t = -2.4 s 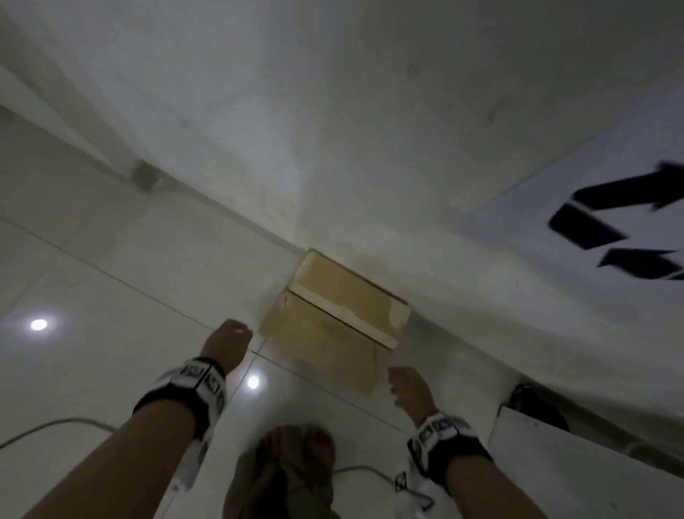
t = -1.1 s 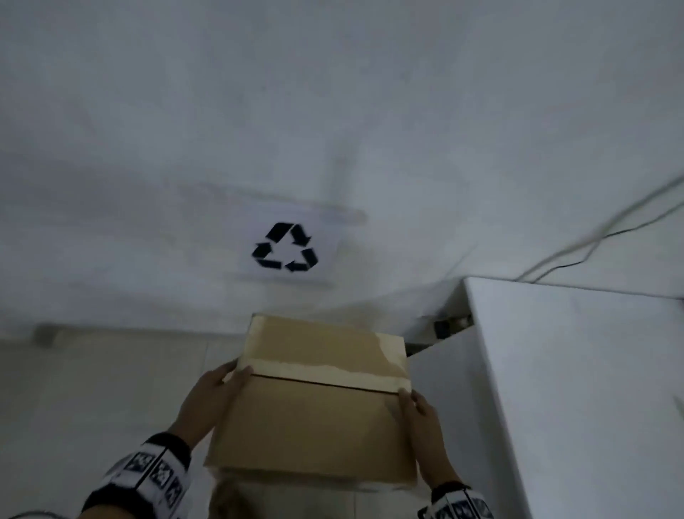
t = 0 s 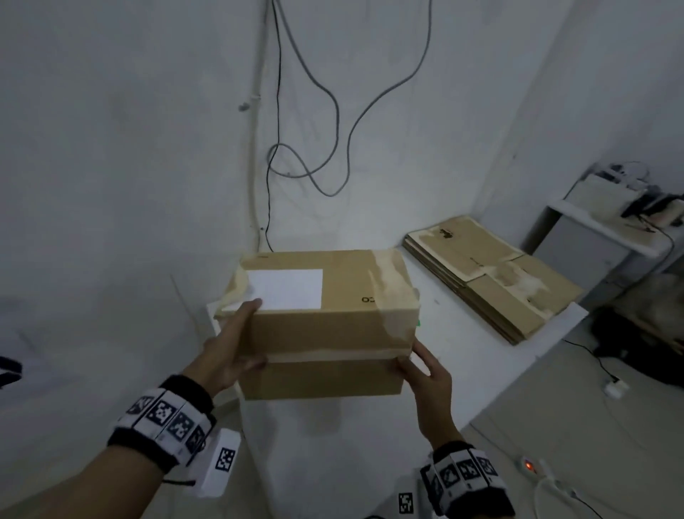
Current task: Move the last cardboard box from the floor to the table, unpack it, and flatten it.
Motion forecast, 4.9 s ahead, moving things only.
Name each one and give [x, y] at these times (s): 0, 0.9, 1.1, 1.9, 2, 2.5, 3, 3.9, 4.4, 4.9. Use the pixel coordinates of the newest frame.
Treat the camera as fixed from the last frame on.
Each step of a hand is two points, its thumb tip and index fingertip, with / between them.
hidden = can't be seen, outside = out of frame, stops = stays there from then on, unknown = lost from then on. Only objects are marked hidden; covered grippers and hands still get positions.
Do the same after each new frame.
cardboard box with white label: [321, 321] [357, 328] [352, 332] [361, 329] [362, 329] [360, 328] [359, 330] [360, 328] [353, 328] [354, 327]
green utility knife: hidden [422, 312] [422, 311] [414, 271] [401, 252] [329, 288] [321, 290] hidden hidden [433, 327]
left hand: [266, 305]/[252, 309] [292, 321]/[276, 324] [312, 317]/[286, 317] [320, 309]/[295, 304] [319, 310]/[294, 304] [314, 311]/[293, 302] [314, 312]/[292, 303] [312, 312]/[290, 303] [312, 313]/[289, 305] [329, 310]/[319, 306]
right hand: [403, 357]/[406, 339] [431, 338]/[422, 341] [416, 323]/[413, 320] [411, 275]/[410, 278] [397, 251]/[398, 256] [317, 292]/[320, 294] [322, 289]/[318, 295] [343, 296]/[343, 306] [406, 317]/[402, 324] [431, 325]/[430, 333]

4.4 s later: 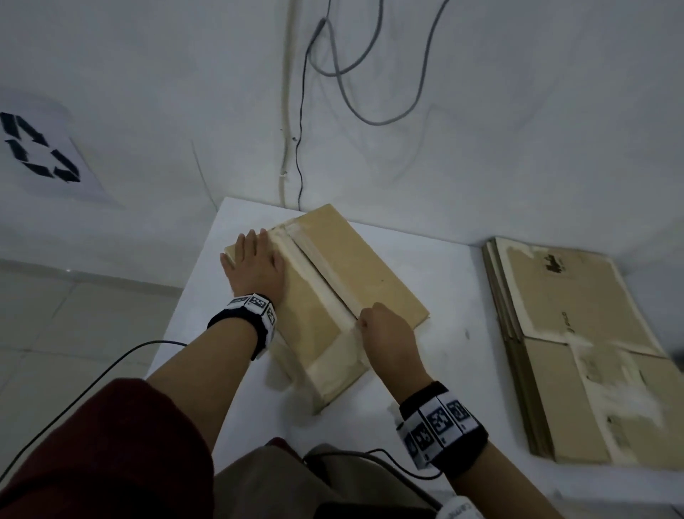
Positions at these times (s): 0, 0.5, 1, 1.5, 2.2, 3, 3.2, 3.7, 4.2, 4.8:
cardboard box with white label: [323, 297] [319, 298] [322, 289] [323, 279] [322, 278] [322, 286] [314, 288] [308, 299] [308, 298] [308, 292]
green utility knife: hidden [388, 354] [408, 337] [415, 319] [412, 321] [415, 351] [428, 361] [385, 388] [381, 381] [440, 353]
left hand: [274, 252]/[259, 231] [291, 259]/[288, 249] [381, 330]/[376, 322] [385, 318]/[376, 313] [396, 323]/[379, 308] [403, 345]/[376, 323] [369, 349]/[367, 320] [366, 352]/[350, 330] [363, 351]/[348, 335] [368, 317]/[326, 306]
right hand: [374, 321]/[366, 327] [395, 351]/[388, 359] [403, 332]/[402, 338] [411, 319]/[405, 321] [406, 318]/[408, 318] [414, 352]/[414, 354] [423, 348]/[425, 353] [374, 380]/[371, 379] [368, 369]/[367, 367] [427, 338]/[426, 331]

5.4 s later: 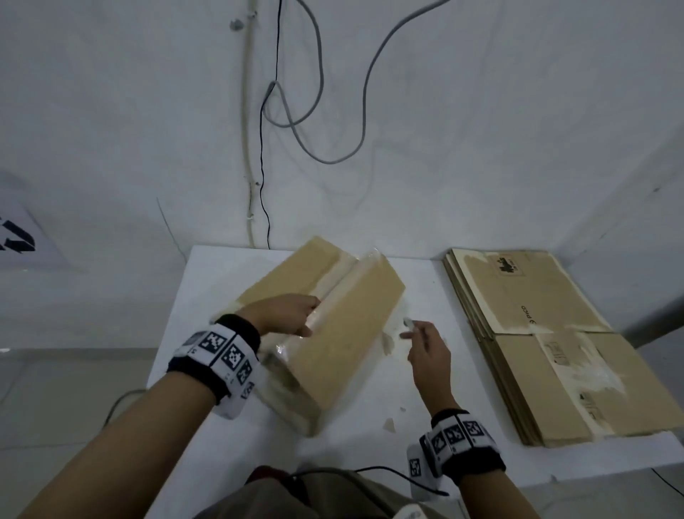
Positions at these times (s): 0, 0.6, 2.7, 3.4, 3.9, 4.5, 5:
cardboard box with white label: [313, 326] [313, 323] [306, 315] [308, 312] stops
green utility knife: [411, 327] [421, 337] hidden [410, 313] [412, 308] [415, 314] [412, 320]
left hand: [308, 333]/[317, 311] [317, 326]/[325, 296] [327, 323]/[314, 300] [374, 334]/[365, 305] [382, 336]/[371, 307] [384, 338]/[375, 311] [384, 340]/[376, 312]
right hand: [415, 327]/[406, 327] [425, 336]/[415, 339] [371, 336]/[370, 357] [405, 316]/[402, 309] [402, 311]/[398, 308] [406, 318]/[400, 315] [403, 326]/[397, 321]

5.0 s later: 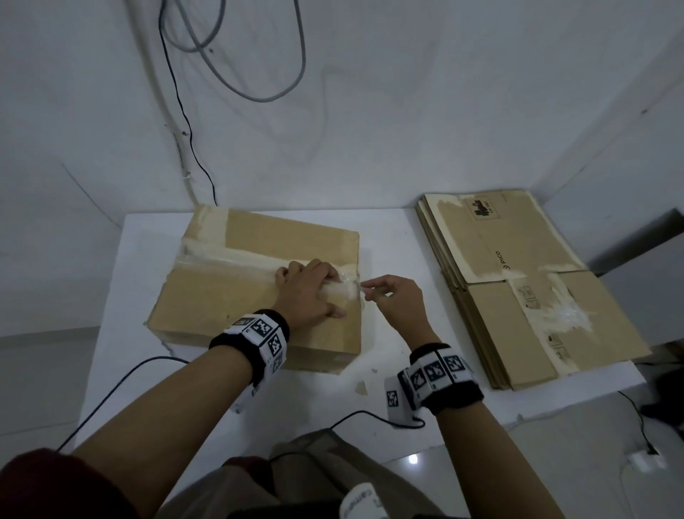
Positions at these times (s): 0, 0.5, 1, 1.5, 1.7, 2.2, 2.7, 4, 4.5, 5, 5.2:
cardboard box with white label: [260, 285] [261, 289] [262, 308] [267, 308] [274, 309] [279, 297] [271, 304] [269, 310] [274, 302] [253, 308] [272, 285]
green utility knife: [374, 289] [396, 298] [379, 312] [381, 261] [381, 239] [393, 332] [380, 361] stops
left hand: [346, 311]/[337, 280] [352, 316]/[338, 305] [307, 395]/[307, 349] [325, 330]/[303, 343] [321, 239]/[299, 239] [284, 211]/[262, 171] [271, 251]/[247, 204] [177, 307]/[179, 280] [182, 299]/[180, 276] [138, 299]/[132, 314] [196, 306]/[225, 340]
right hand: [369, 291]/[361, 286] [397, 291]/[391, 294] [363, 293]/[372, 287] [363, 252]/[366, 249] [367, 234]/[368, 228] [398, 342]/[395, 340] [296, 261]/[349, 222] [334, 366]/[341, 316] [320, 379]/[336, 362] [294, 313]/[310, 324] [322, 282]/[328, 280]

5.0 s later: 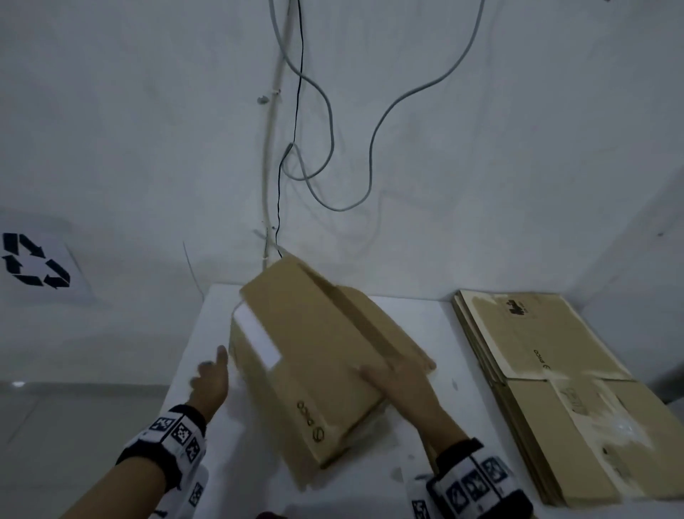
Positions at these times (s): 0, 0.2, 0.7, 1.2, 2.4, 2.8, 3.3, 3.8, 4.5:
cardboard box with white label: [318, 358] [330, 347] [333, 349] [356, 358] [340, 342] [322, 375] [322, 380] stops
left hand: [224, 346]/[210, 361] [267, 356]/[281, 394] [242, 302]/[277, 305] [376, 347]/[311, 293] [330, 338]/[321, 336] [298, 370]/[292, 381] [295, 377]/[233, 368] [285, 390]/[248, 369] [290, 406]/[268, 381]
right hand: [352, 367]/[362, 380] [375, 345]/[377, 348] [395, 346]/[393, 356] [391, 356]/[387, 366] [348, 347]/[385, 320] [333, 371]/[360, 363] [369, 368]/[405, 368] [341, 413]/[340, 388] [344, 417]/[341, 392]

